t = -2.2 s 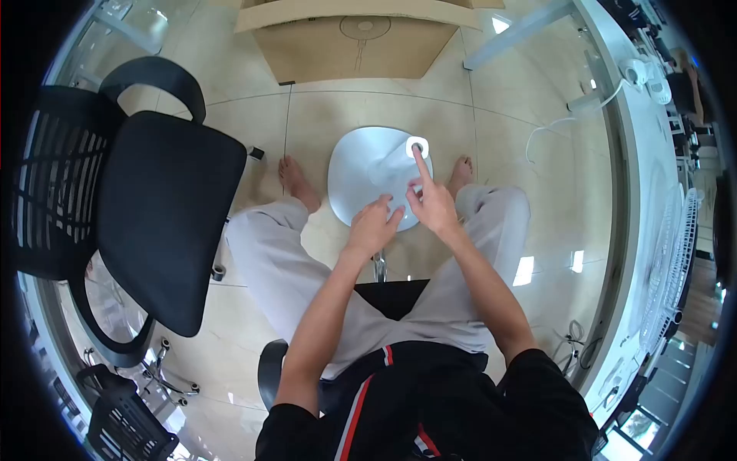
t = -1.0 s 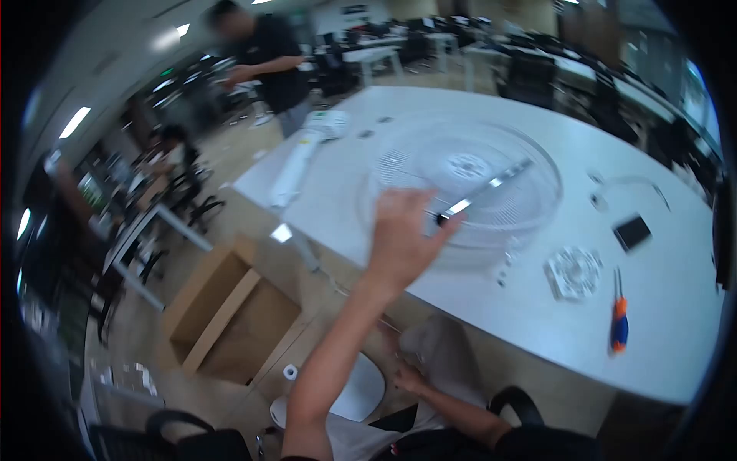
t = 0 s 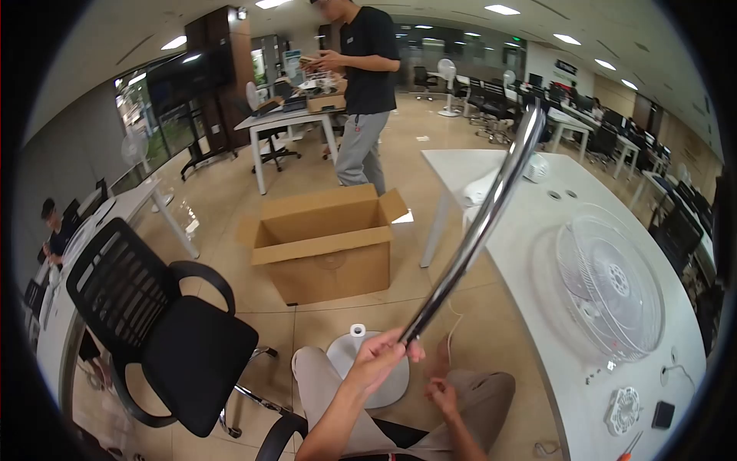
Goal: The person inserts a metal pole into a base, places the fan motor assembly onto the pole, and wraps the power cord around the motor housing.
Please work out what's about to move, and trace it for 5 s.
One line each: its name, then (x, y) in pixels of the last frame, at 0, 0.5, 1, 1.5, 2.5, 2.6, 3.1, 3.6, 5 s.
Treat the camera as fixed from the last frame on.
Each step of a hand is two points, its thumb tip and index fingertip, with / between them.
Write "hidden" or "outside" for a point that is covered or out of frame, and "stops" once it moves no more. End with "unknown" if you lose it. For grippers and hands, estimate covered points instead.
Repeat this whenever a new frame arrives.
chrome metal pole: (481, 225) (429, 312) (378, 338) (371, 347) (316, 340) (297, 320) (334, 302) (342, 297) (352, 299)
left hand: (400, 350)/(419, 334) (383, 380)/(384, 367) (371, 388)/(367, 379) (341, 376)/(331, 367) (295, 336)/(297, 330) (285, 318)/(282, 311) (332, 298)/(326, 290) (345, 296)/(336, 294) (359, 302)/(348, 302)
right hand: (432, 384)/(431, 378) (457, 277)/(435, 267) (372, 306)/(366, 311) (372, 315)/(372, 324) (394, 349)/(385, 352) (401, 343)/(394, 346) (410, 348)/(402, 349) (415, 350)/(406, 350) (414, 354)/(407, 354)

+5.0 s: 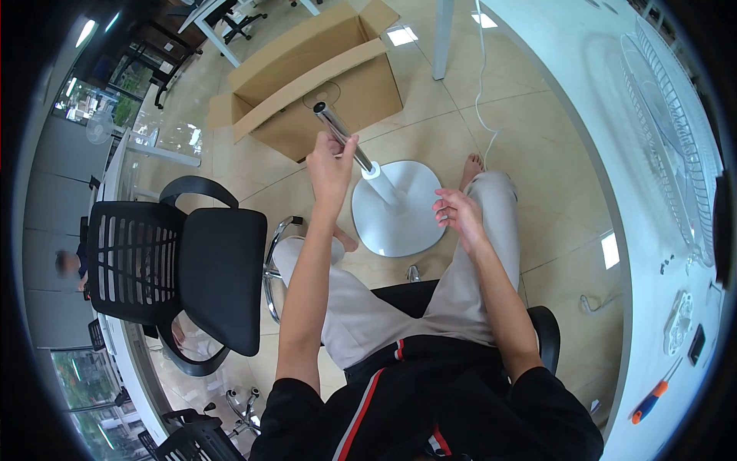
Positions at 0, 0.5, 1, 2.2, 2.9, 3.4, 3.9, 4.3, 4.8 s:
chrome metal pole: (344, 137) (350, 142) (353, 146) (363, 160) (360, 158) (365, 163) stops
left hand: (355, 138)/(341, 143) (361, 148)/(347, 150) (364, 154)/(351, 157) (376, 170)/(360, 165) (376, 167)/(349, 139) (376, 174)/(358, 148) (376, 178)/(359, 153) (377, 174)/(358, 151) (372, 166)/(362, 163)
right hand: (448, 195)/(438, 195) (445, 196)/(436, 196) (443, 198)/(434, 197) (439, 196)/(431, 196) (438, 198)/(430, 198) (439, 199)/(431, 198) (439, 197)/(432, 197) (436, 197)/(430, 198) (419, 198)/(415, 201)

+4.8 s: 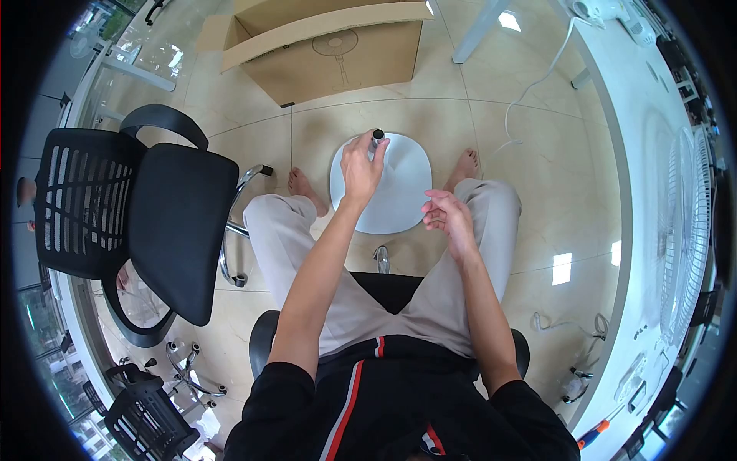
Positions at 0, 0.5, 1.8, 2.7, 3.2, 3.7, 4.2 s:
white fan motor assembly: (613, 14) (613, 14) (613, 14) (613, 14) (614, 9) (614, 16) (644, 29)
white power cord: (523, 93) (523, 93) (523, 93) (523, 93) (523, 93) (554, 67) (600, 95)
left hand: (388, 143)/(376, 135) (386, 144)/(373, 138) (384, 190)/(365, 151) (394, 174)/(370, 140) (380, 167)/(365, 138) (356, 145)/(359, 135) (350, 133)/(353, 130)
right hand: (436, 198)/(427, 196) (430, 201)/(421, 198) (437, 216)/(431, 213) (632, 164)/(620, 150) (604, 3)/(605, 26) outside/(600, 4) unknown

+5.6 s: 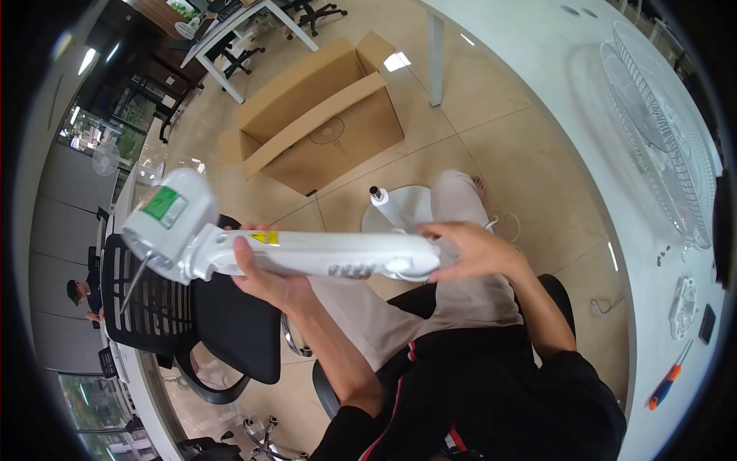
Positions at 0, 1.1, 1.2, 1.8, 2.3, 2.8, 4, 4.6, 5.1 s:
white fan motor assembly: (276, 248) (302, 144) (307, 141) (319, 131) (317, 124) (296, 129) (303, 116) (315, 111) (315, 111)
white power cord: (497, 225) (403, 245) (401, 246) (403, 247) (407, 246) (413, 240) (432, 186) (369, 183) (335, 176)
left hand: (236, 240)/(234, 229) (299, 131)/(273, 133) (301, 128)/(278, 129) (327, 119)/(301, 118) (339, 116)/(307, 112) (333, 124)/(295, 121) (336, 134)/(312, 122) (315, 169)/(336, 160) (327, 171)/(331, 171)
right hand: (436, 275)/(423, 228) (416, 243)/(417, 242) (415, 243)/(416, 242) (415, 245)/(416, 241) (420, 242)/(421, 240) (425, 240)/(423, 235) (454, 176)/(460, 174) (411, 106)/(414, 100) (337, 162)/(332, 161)

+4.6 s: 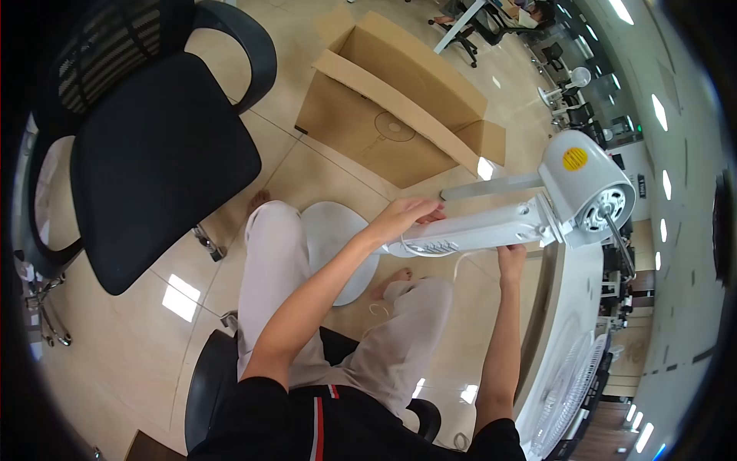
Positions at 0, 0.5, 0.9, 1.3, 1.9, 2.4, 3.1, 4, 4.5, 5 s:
white power cord: (432, 251) (418, 212) (421, 217) (415, 221) (413, 231) (396, 263) (400, 270) (399, 315) (467, 334) (467, 334)
left hand: (435, 202)/(441, 210) (427, 206)/(422, 205) (423, 196)/(424, 196) (414, 193)/(410, 177) (398, 239)/(386, 238) (407, 256)/(398, 260) (370, 303)/(375, 294) (414, 308)/(412, 304) (400, 351)/(402, 343) (447, 432)/(427, 430)
right hand: (496, 236)/(499, 233) (422, 196)/(416, 186) (427, 200)/(418, 186) (446, 223)/(440, 218) (425, 269)/(427, 260) (386, 286)/(397, 276) (402, 293)/(394, 290) (396, 353)/(384, 349) (491, 362)/(478, 375) (455, 332)/(455, 330)

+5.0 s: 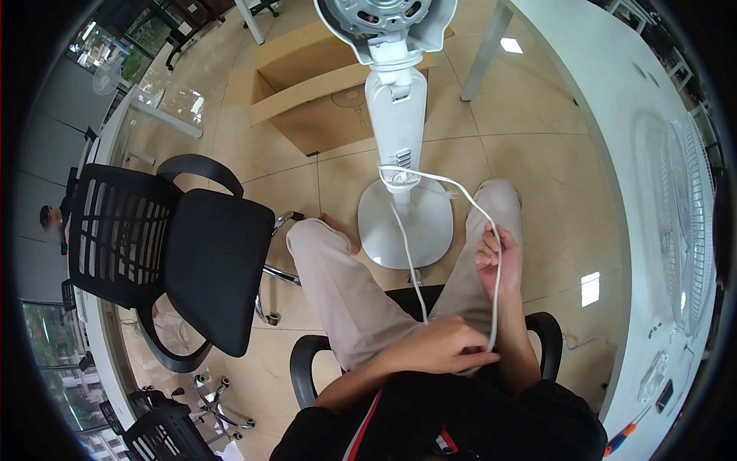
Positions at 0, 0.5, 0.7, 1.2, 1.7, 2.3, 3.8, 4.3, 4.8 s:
white power cord: (489, 225) (520, 187) (519, 165) (455, 120) (432, 176) (430, 159) (367, 202) (399, 220) (412, 227)
left hand: (496, 361)/(476, 363) (490, 264)/(494, 260) (398, 193)/(401, 188) (399, 117)/(415, 126) (381, 124)/(393, 120) (335, 154)/(344, 153) (352, 223)/(363, 220) (377, 250)/(376, 236) (437, 280)/(436, 284)
right hand: (499, 227)/(490, 226) (540, 198)/(534, 191) (537, 170)/(527, 159) (460, 106)/(452, 103) (423, 159)/(420, 160) (441, 160)/(439, 156) (363, 255)/(360, 231) (405, 261)/(402, 260) (447, 228)/(419, 237)

